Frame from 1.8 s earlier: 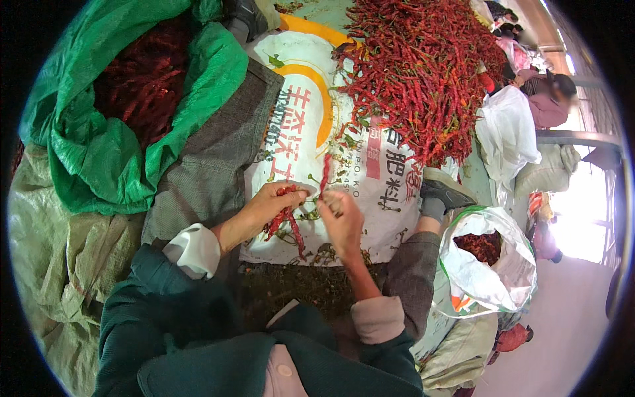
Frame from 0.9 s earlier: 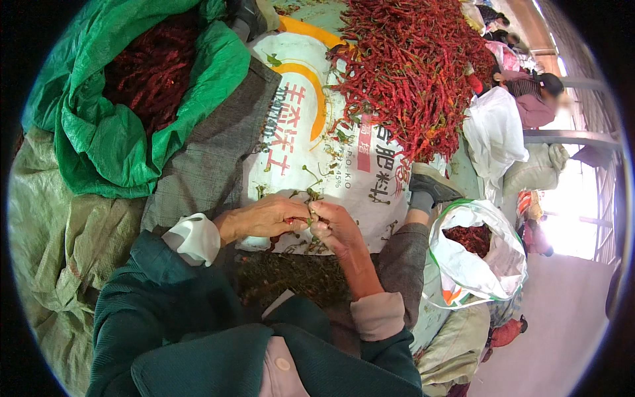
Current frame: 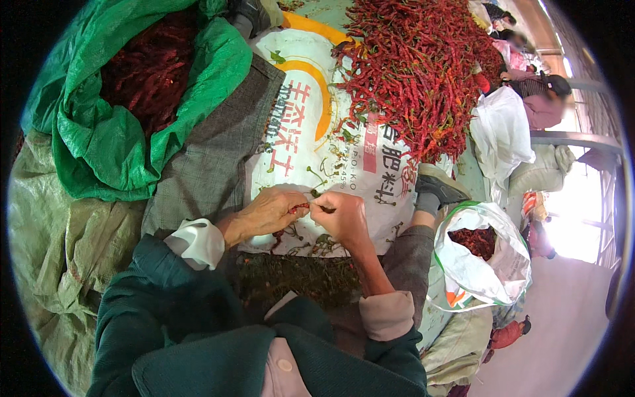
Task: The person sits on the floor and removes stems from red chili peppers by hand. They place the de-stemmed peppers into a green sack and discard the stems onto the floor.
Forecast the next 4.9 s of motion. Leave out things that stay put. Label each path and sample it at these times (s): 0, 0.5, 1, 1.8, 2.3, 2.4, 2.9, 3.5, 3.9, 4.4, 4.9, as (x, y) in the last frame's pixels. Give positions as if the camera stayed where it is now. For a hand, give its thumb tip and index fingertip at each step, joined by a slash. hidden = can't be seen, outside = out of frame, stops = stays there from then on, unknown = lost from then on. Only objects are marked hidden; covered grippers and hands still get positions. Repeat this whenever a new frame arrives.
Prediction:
bunch of red chili peppers: (287, 220) (297, 220) (282, 202) (282, 194) (284, 197) (284, 198) (284, 204) (288, 207) (289, 217) (287, 213) (279, 198)
red chili pepper: hidden hidden hidden hidden hidden hidden (346, 119) (300, 208) hidden hidden hidden
left hand: (305, 212)/(299, 210) (313, 203)/(313, 208) (294, 176)/(300, 186) (295, 169)/(296, 175) (298, 173)/(300, 175) (296, 174)/(298, 177) (295, 177)/(299, 180) (304, 184)/(308, 186) (309, 204)/(305, 206) (309, 207)/(306, 202) (294, 172)/(298, 178)
right hand: (316, 208)/(317, 206) (336, 195)/(328, 196) (356, 132)/(359, 127) (336, 150)/(338, 151) (300, 185)/(302, 188) (304, 189)/(305, 189) (345, 140)/(348, 140) (317, 211)/(320, 203) (315, 200)/(316, 194) (326, 196)/(324, 200) (441, 226)/(448, 217)

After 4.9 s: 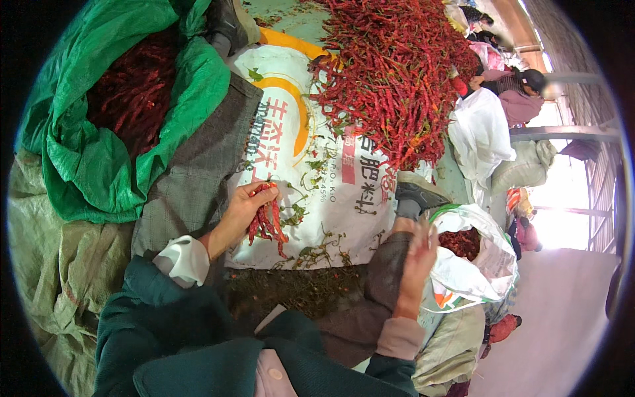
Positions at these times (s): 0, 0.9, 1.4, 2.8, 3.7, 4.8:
bunch of red chili peppers: (266, 215) (271, 220) (271, 223) (280, 224) (279, 228) (272, 219)
curved red chili pepper: hidden (347, 138) (330, 163) hidden hidden hidden
left hand: (279, 189)/(284, 195) (280, 193)/(283, 199) (286, 199)/(287, 203) (295, 217)/(297, 210) (284, 224)/(292, 214) (287, 193)/(290, 197)
right hand: (427, 234)/(435, 226) (358, 200)/(359, 189) (335, 189)/(338, 189) (304, 214)/(302, 208) (306, 217)/(302, 217) (462, 247)/(461, 240)

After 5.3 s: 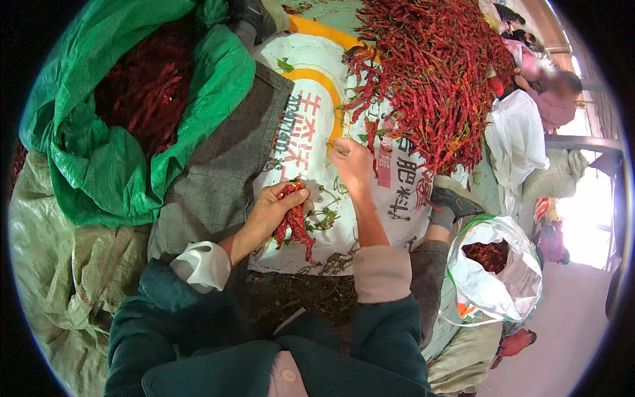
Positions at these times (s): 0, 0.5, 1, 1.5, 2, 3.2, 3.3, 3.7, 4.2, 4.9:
bunch of red chili peppers: (294, 218) (297, 227) (288, 242) (288, 236) (290, 233) (293, 227) (292, 227) (291, 229) (285, 228) (298, 227)
orange-red chili pepper: hidden hidden hidden hidden hidden (357, 160) (357, 160) (357, 160) (357, 160) (342, 189)
left hand: (304, 190)/(309, 193) (313, 203)/(319, 202) (316, 232)/(319, 234) (313, 218)/(314, 224) (311, 214)/(313, 219) (311, 201)/(314, 207) (311, 201)/(314, 208) (309, 204)/(313, 212) (304, 202)/(307, 210) (320, 209)/(320, 200)
right hand: (332, 150)/(338, 143) (317, 192)/(319, 190) (377, 210)/(378, 201) (438, 211)/(438, 207) (483, 224)/(479, 218) (396, 188)/(401, 177) (396, 178)/(396, 172) (348, 186)/(355, 184) (355, 182)/(357, 181) (337, 210)/(331, 208)

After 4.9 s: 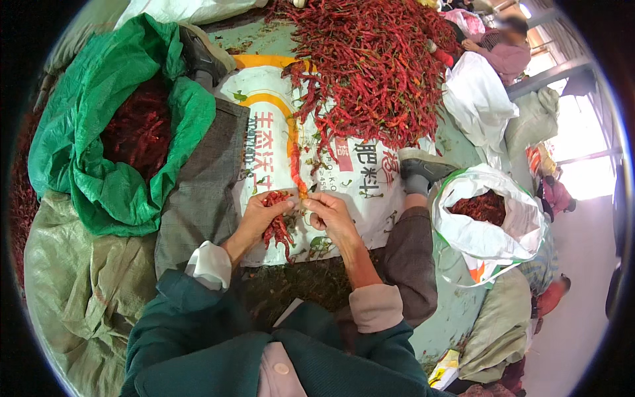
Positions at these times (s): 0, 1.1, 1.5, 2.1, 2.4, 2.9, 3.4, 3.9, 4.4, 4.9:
bunch of red chili peppers: (277, 221) (272, 242) (275, 244) (259, 226) (258, 225) (269, 214) (279, 240) (283, 231) (281, 224) (285, 236)
orange-red chili pepper: (297, 174) (308, 199) (317, 196) hidden hidden hidden hidden hidden hidden hidden
slender red chili pepper: (296, 172) (296, 172) (296, 172) (296, 172) (296, 172) (284, 200) (284, 238) hidden hidden hidden
thin red chili pepper: hidden hidden hidden hidden hidden hidden (326, 146) (326, 146) (301, 190) (288, 231)
left hand: (291, 200)/(291, 195) (289, 215)/(295, 219) (298, 231)/(296, 231) (268, 198)/(270, 204) (265, 200)/(269, 203) (269, 189)/(275, 188) (293, 225)/(296, 224) (298, 216)/(296, 213) (286, 202)/(291, 200) (294, 214)/(298, 212)
right hand: (307, 199)/(303, 200) (331, 222)/(322, 223) (302, 219)/(300, 219) (383, 185)/(379, 181) (296, 167)/(304, 164) (287, 177)/(287, 174) (297, 207)/(295, 208) (342, 172)/(344, 167) (316, 220)/(317, 217) (305, 208)/(303, 208)

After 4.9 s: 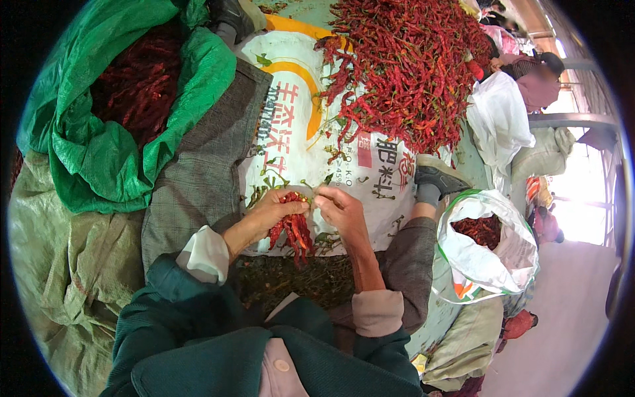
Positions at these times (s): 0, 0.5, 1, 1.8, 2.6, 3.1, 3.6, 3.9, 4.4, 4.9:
bunch of red chili peppers: (293, 225) (291, 219) (294, 222) (294, 209) (291, 233) (294, 226) (291, 226) (290, 238) (292, 234) (290, 215)
wrinkled red chili pepper: hidden hidden hidden hidden (339, 162) (339, 162) (339, 162) (339, 162) (339, 162) (313, 202)
left hand: (306, 204)/(310, 201) (299, 194)/(305, 198) (305, 197)/(310, 200) (306, 188)/(312, 182) (310, 218)/(314, 217) (314, 209)/(312, 210) (313, 209)/(316, 208) (311, 230)/(309, 227) (310, 213)/(311, 217) (304, 190)/(309, 189)
right hand: (320, 199)/(316, 198) (315, 203)/(319, 200) (344, 127)/(342, 119) (316, 189)/(315, 185) (329, 213)/(327, 207) (322, 208)/(325, 206) (327, 198)/(326, 193) (352, 194)/(351, 189) (358, 161)/(359, 158) (329, 184)/(328, 183)

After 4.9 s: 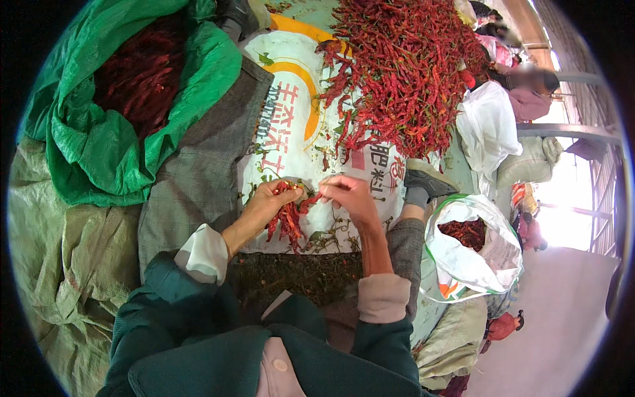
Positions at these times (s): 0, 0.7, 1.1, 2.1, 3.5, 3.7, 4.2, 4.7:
bunch of red chili peppers: (286, 215) (294, 235) (283, 224) (285, 222) (283, 226) (284, 223) (286, 222) (284, 216)
small red chili pepper: hidden hidden hidden hidden hidden hidden (342, 144) (308, 189)
left hand: (301, 191)/(305, 191) (316, 233)/(317, 230) (305, 202)/(306, 204) (301, 203)/(300, 197) (301, 207)/(294, 202) (302, 203)/(297, 201) (300, 201)/(300, 198) (297, 194)/(299, 188)
right hand: (324, 187)/(323, 185) (328, 210)/(331, 219) (349, 141)/(351, 138) (308, 190)/(307, 183) (381, 144)/(382, 142) (360, 135)/(362, 131) (353, 129)/(354, 130) (317, 176)/(314, 177)

